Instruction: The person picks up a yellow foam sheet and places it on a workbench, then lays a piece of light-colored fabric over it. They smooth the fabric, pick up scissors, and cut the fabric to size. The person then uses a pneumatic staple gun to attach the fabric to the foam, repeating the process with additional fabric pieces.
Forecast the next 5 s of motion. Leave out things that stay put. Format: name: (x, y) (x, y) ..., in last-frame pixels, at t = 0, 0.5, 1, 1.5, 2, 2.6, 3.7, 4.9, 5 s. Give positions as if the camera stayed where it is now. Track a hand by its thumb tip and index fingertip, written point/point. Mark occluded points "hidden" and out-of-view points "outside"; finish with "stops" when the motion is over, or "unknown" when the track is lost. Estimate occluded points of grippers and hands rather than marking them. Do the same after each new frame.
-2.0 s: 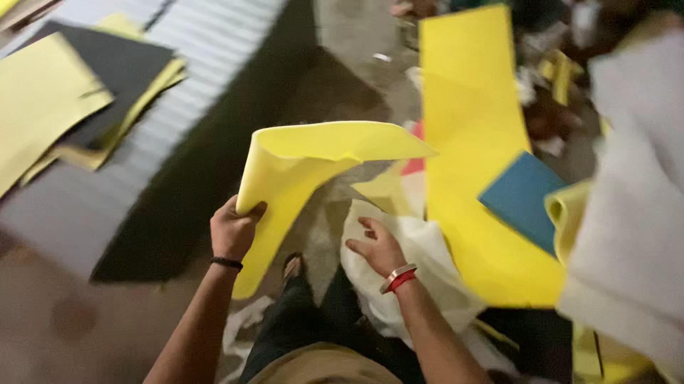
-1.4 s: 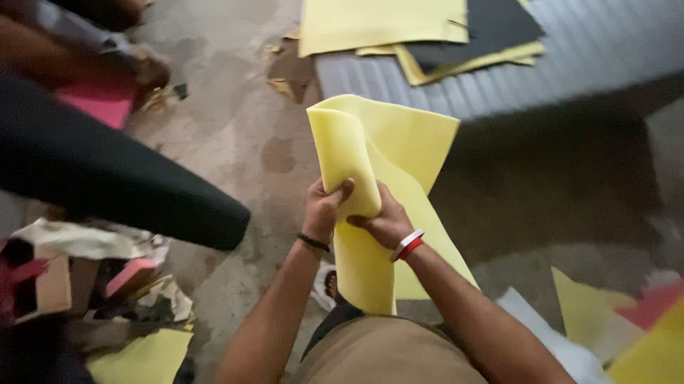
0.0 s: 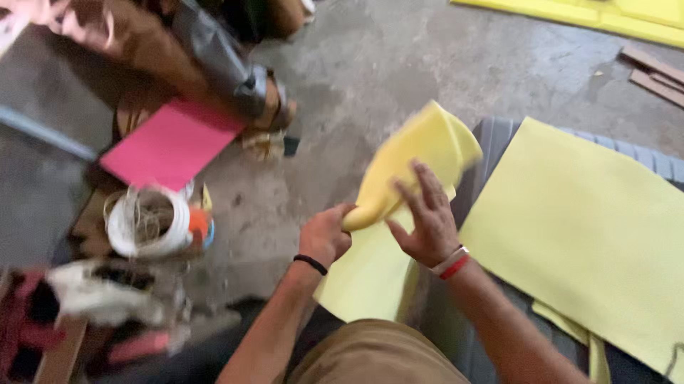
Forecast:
yellow foam sheet: (390, 197) (393, 67) outside outside outside outside outside outside outside
left hand: (344, 234)/(353, 207) (348, 76)/(351, 55) outside outside outside outside outside outside outside
right hand: (383, 227)/(391, 181) (391, 75)/(399, 63) outside outside outside outside outside outside outside

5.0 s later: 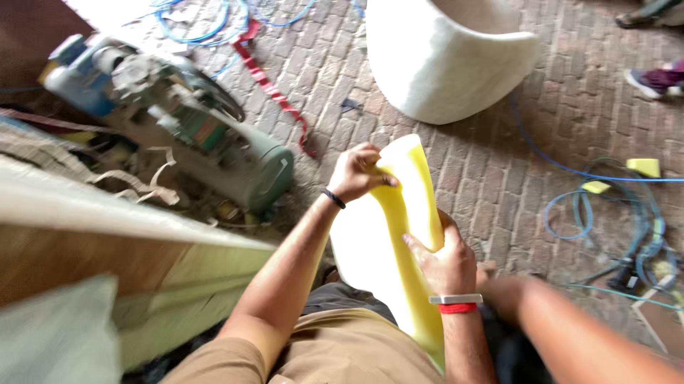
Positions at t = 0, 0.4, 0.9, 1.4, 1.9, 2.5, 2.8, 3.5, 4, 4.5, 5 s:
yellow foam sheet: (390, 235) (422, 98) outside outside outside outside outside outside outside outside outside
left hand: (397, 186)/(372, 172) (390, 64)/(384, 24) (286, 22)/(281, 22) outside outside outside outside outside outside outside outside
right hand: (407, 237)/(433, 216) (457, 101)/(467, 92) outside outside outside outside outside outside outside outside outside

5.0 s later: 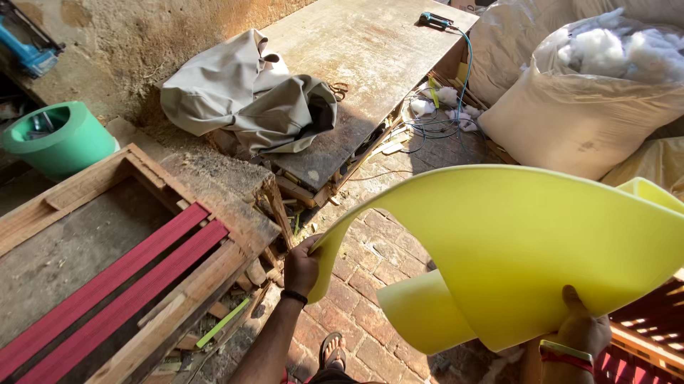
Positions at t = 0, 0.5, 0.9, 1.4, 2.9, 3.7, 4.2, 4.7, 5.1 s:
yellow foam sheet: (508, 251) (518, 101) outside outside (407, 15) stops
light gray fabric cover: (248, 98) (248, 98) (248, 98) (248, 98) (216, 121) (223, 118) (221, 77) (249, 78) (295, 71)
metal scissors: (337, 91) (337, 91) (337, 91) (337, 91) (283, 111) (230, 129) (252, 93) stops
left hand: (321, 246)/(325, 238) (356, 122)/(364, 112) (347, 58)/(345, 47) (358, 42)/(361, 34) (280, 158)/(262, 157) (246, 167)/(237, 168) (244, 84)/(234, 82) (279, 74)/(255, 70) (298, 63)/(283, 67)
right hand: (571, 283)/(579, 279) (564, 93)/(568, 91) outside outside (285, 109)/(294, 112) (255, 128)/(244, 121) (288, 141)/(284, 150) (296, 36)/(282, 40) outside

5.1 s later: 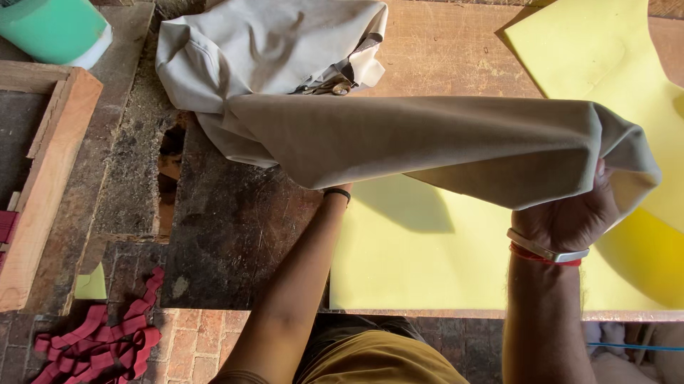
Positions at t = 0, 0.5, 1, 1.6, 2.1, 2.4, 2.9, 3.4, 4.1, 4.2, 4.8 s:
light gray fabric cover: (363, 133) (365, 165) (405, 185) (418, 231) (425, 232) (418, 229) (386, 215) (390, 210) (450, 204) (430, 206) (406, 200)
left hand: (366, 134)/(351, 114) (227, 149)/(225, 137) (256, 230)/(256, 221) (312, 255)/(313, 255) (339, 267)/(319, 270) (326, 253)/(313, 259) (279, 248)/(262, 253) (366, 255)/(363, 235) (404, 248)/(389, 237) (396, 257)/(382, 241) (283, 238)/(246, 257)
right hand: (613, 172)/(595, 147) (619, 177)/(611, 154) (648, 199)/(670, 177) (551, 251)/(546, 260) (555, 259)/(566, 247) (527, 258)/(538, 256) (557, 237)/(534, 226) (564, 248)/(596, 253) (632, 216)/(640, 213) (607, 239)/(621, 236) (485, 193)/(487, 179)

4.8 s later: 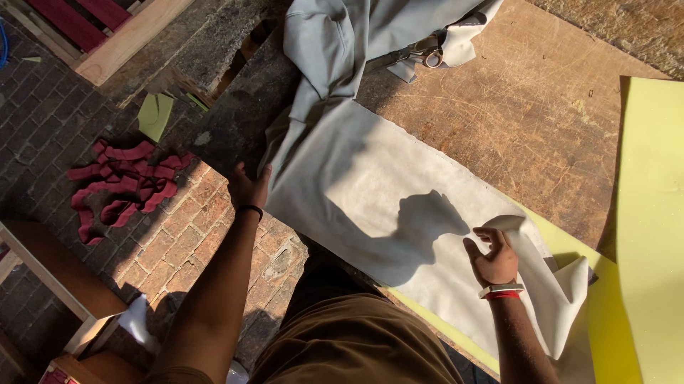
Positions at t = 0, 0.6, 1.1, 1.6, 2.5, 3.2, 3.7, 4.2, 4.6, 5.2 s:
light gray fabric cover: (374, 187) (354, 182) (369, 182) (368, 184) (377, 191) (396, 206) (403, 212) (398, 210) (393, 206) (399, 203)
left hand: (273, 164)/(239, 161) (266, 174)/(277, 176) (308, 191)/(311, 200) (302, 190)/(299, 189) (335, 185)/(333, 156) (355, 166)/(352, 135) (376, 175)/(379, 145) (339, 197)/(332, 164) (342, 199)/(337, 167) (345, 190)/(340, 157)
right hand: (466, 240)/(477, 230) (346, 113)/(351, 108) (361, 123)/(365, 121) (347, 113)/(350, 110) (380, 136)/(389, 132) (458, 184)/(469, 181) (466, 257)/(484, 251) (461, 294)/(479, 296) (501, 312)/(513, 320) (560, 330)/(573, 336)

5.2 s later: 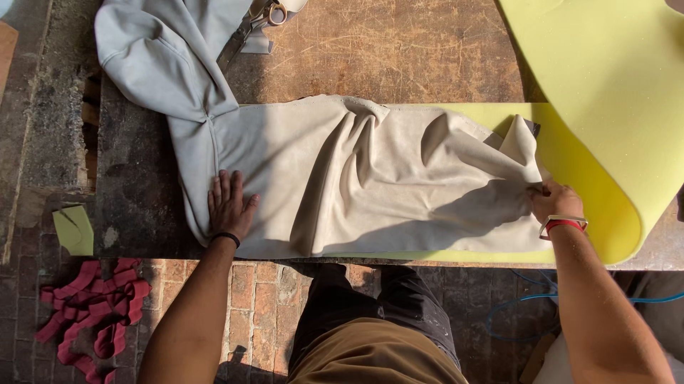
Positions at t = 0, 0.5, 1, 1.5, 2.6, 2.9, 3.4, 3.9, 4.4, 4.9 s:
light gray fabric cover: (321, 171) (335, 177) (336, 176) (335, 180) (356, 177) (371, 174) (377, 181) (379, 170) (389, 164) (392, 168)
left hand: (262, 191)/(237, 163) (263, 200)/(237, 171) (359, 196)/(341, 163) (417, 193)/(410, 160) (457, 144)/(447, 106) (498, 169)/(494, 129) (493, 230)/(503, 193) (510, 265)/(521, 232) (526, 181)/(534, 147) (472, 209)/(471, 174)
right hand: (523, 190)/(536, 187) (579, 192)/(595, 198) (591, 169)/(578, 179) outside (593, 119)/(604, 127) (580, 228)/(584, 224) (578, 240)/(602, 227) (587, 136)/(612, 120) (500, 148)/(508, 133) (546, 136)/(581, 117)

